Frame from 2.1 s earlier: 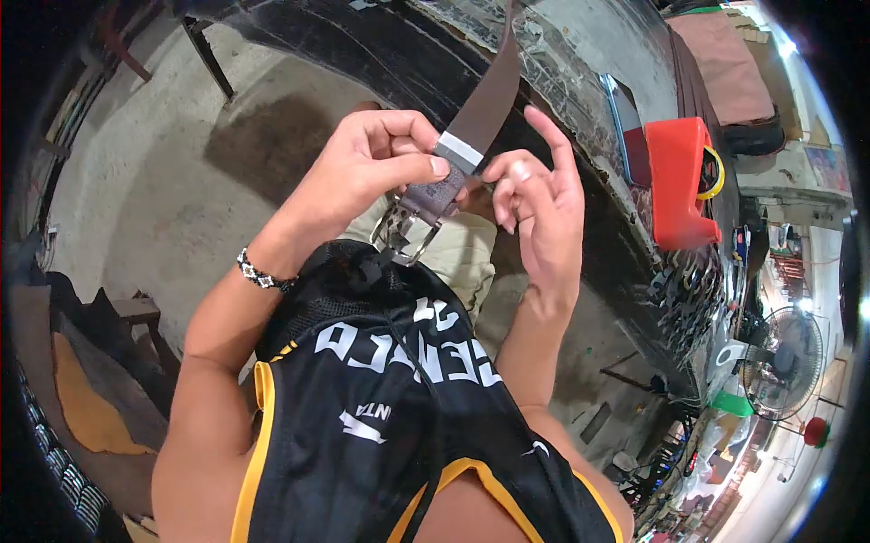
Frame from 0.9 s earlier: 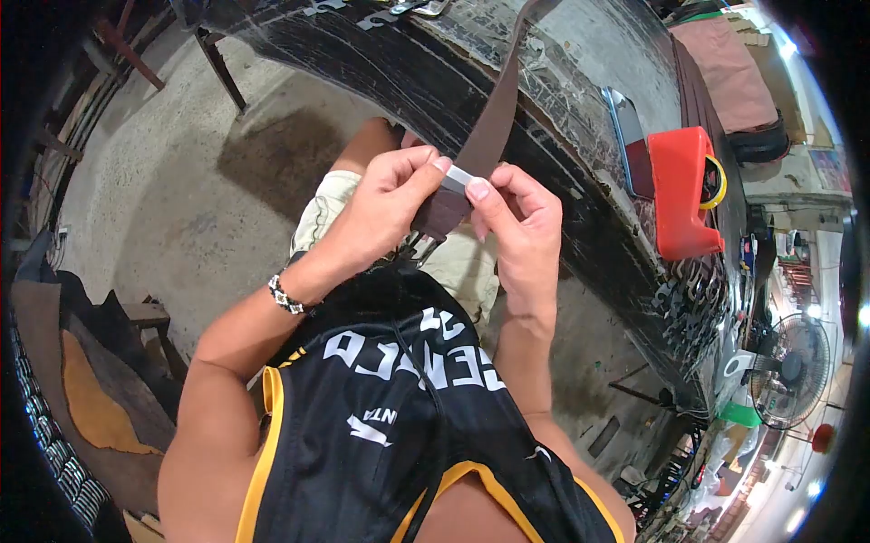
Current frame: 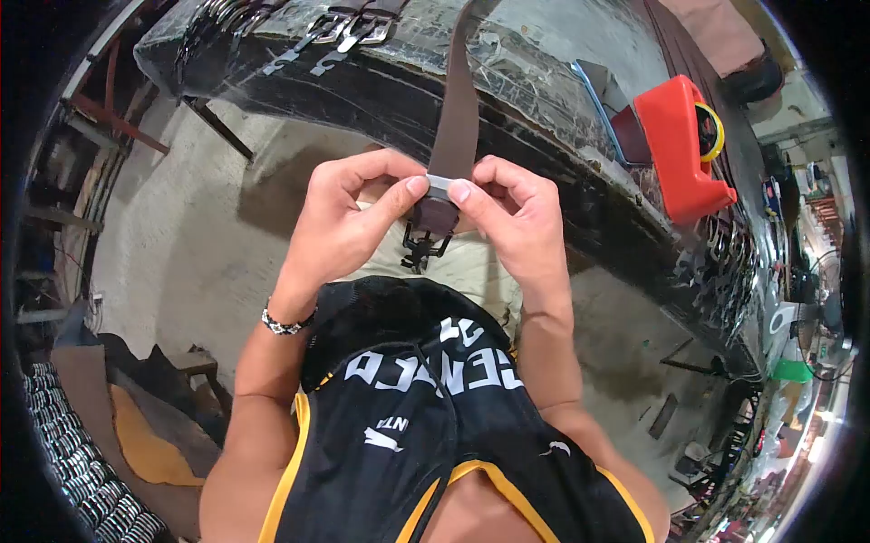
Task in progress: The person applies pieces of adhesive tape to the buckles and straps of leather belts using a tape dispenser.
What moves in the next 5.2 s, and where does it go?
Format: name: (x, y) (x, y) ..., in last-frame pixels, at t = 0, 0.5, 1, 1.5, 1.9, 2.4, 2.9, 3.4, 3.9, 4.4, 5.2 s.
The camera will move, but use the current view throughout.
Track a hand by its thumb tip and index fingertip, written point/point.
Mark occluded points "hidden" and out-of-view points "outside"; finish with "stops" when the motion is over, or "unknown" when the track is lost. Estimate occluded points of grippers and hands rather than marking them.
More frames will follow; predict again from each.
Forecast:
brown leather belt with buckle: (457, 136) (460, 132) (457, 131) (470, 128) (474, 133) (470, 132) (469, 119) (478, 115) (495, 109) (485, 126) (484, 127)
left hand: (421, 187)/(422, 185) (429, 191)/(430, 188) (428, 196)/(420, 195) (440, 181)/(435, 186) (450, 187)/(442, 193) (442, 180)/(437, 188) (448, 193)/(439, 194) (431, 184)/(431, 199) (447, 178)/(453, 192) (452, 186)/(450, 195) (439, 188)/(470, 204)
right hand: (454, 186)/(461, 197) (458, 188)/(461, 195) (456, 190)/(462, 201) (466, 186)/(470, 197) (461, 191)/(462, 197) (471, 197)/(471, 201) (473, 196)/(470, 207) (485, 193)/(474, 206) (493, 190)/(479, 205) (477, 193)/(477, 212) (504, 192)/(486, 204)

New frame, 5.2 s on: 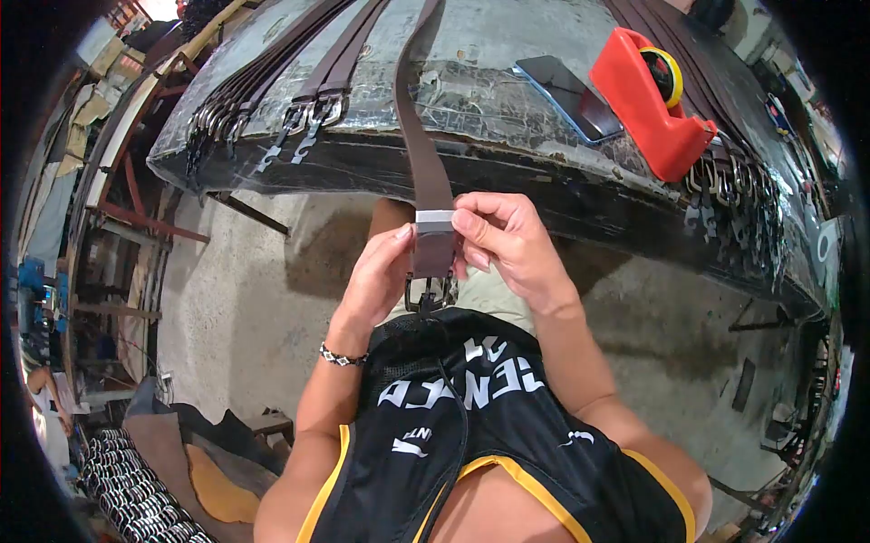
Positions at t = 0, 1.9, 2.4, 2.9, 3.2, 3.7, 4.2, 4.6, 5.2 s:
brown leather belt with buckle: (427, 166) hidden hidden (763, 242) (762, 234) (795, 277) (792, 284) (842, 289) (818, 251)

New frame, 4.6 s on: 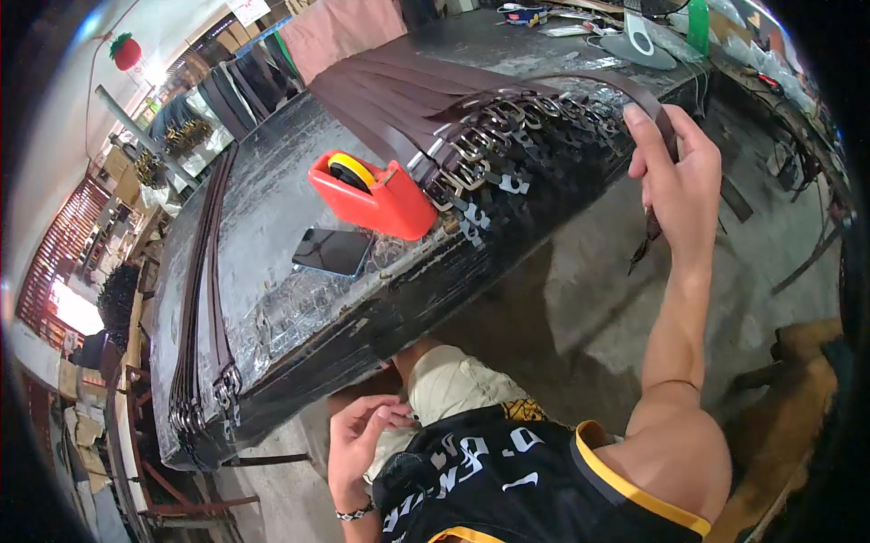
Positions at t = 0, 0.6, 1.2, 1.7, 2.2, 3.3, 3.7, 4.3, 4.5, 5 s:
brown leather belt with buckle: (598, 77) (542, 104) (561, 148) (485, 110) (520, 134) (482, 133) (428, 128) (412, 111) stops
left hand: (389, 408)/(397, 399) (496, 182)/(478, 99) (500, 135)/(510, 113) (436, 103)/(443, 73) (479, 149)/(495, 103) (323, 438)/(317, 425) (362, 433)/(347, 418) stops
right hand: (630, 114)/(633, 140) (572, 156)/(593, 158) (597, 196)/(601, 145) (536, 163)/(550, 132) (603, 171)/(609, 139) (563, 158)/(576, 127) (505, 143)/(520, 117) (443, 129)/(463, 114) (442, 132)/(460, 116) (465, 138)/(476, 114)

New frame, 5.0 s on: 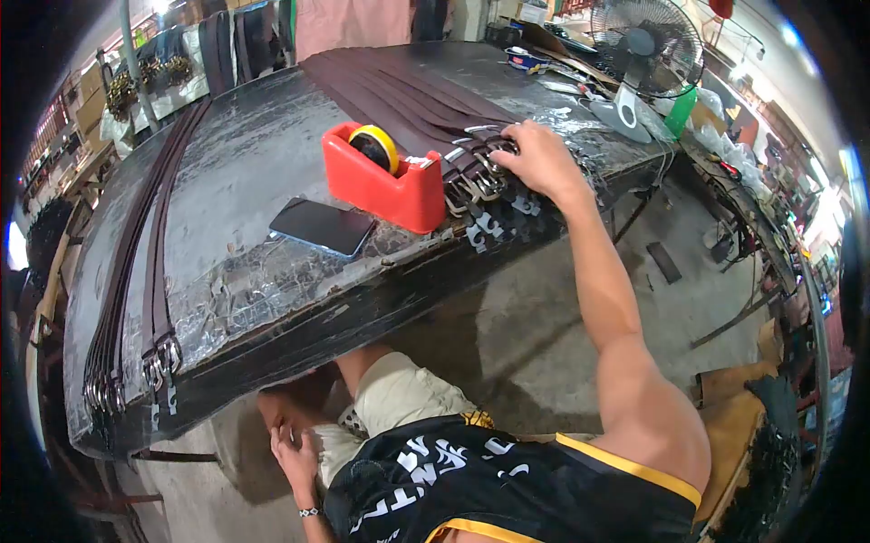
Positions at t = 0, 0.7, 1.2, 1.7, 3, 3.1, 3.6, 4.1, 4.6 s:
blue-edged black smartphone: (322, 227) (322, 227) (296, 226) (323, 216) (323, 225) (324, 229) (323, 231) (317, 238) (312, 239)
white label strip with tape: hidden hidden hidden hidden (261, 235) (270, 243) (263, 244) (264, 246) (225, 240)
left hand: (304, 435)/(289, 424) (303, 433)/(290, 422) (301, 433)/(288, 423) (299, 434)/(286, 424) (288, 259)/(274, 229) (282, 256)/(262, 228) (262, 250)/(255, 248) (257, 250)/(249, 251) (216, 250)/(224, 248)
right hand: (497, 154)/(508, 137) (408, 167)/(406, 155) (287, 240)/(291, 202) (296, 224)/(307, 164) (299, 231)/(323, 201) (302, 233)/(324, 204) (301, 234)/(323, 202) (300, 240)/(319, 208) (294, 261)/(292, 242)

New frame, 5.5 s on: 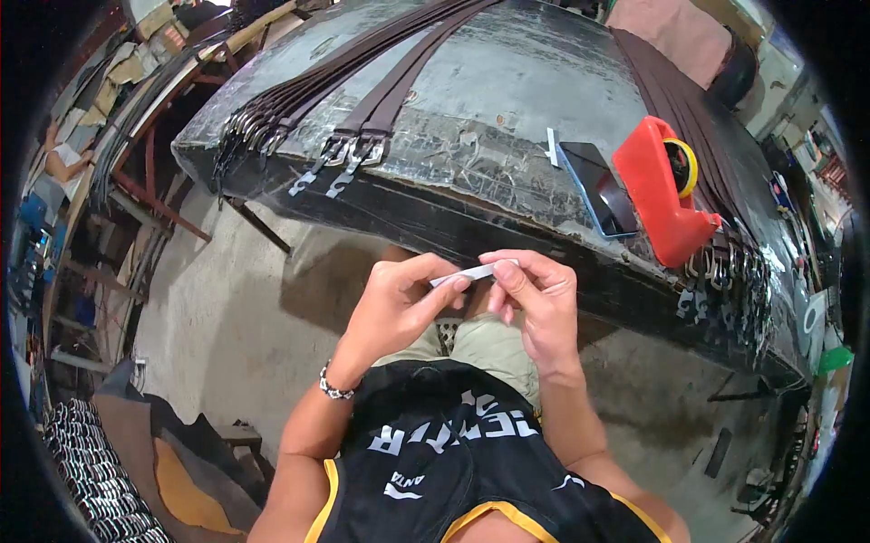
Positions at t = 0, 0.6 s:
white label strip with tape: (465, 276) (545, 239)
left hand: (460, 282)/(459, 283) (335, 126)/(322, 123)
right hand: (501, 264)/(486, 259) (566, 259)/(567, 224)

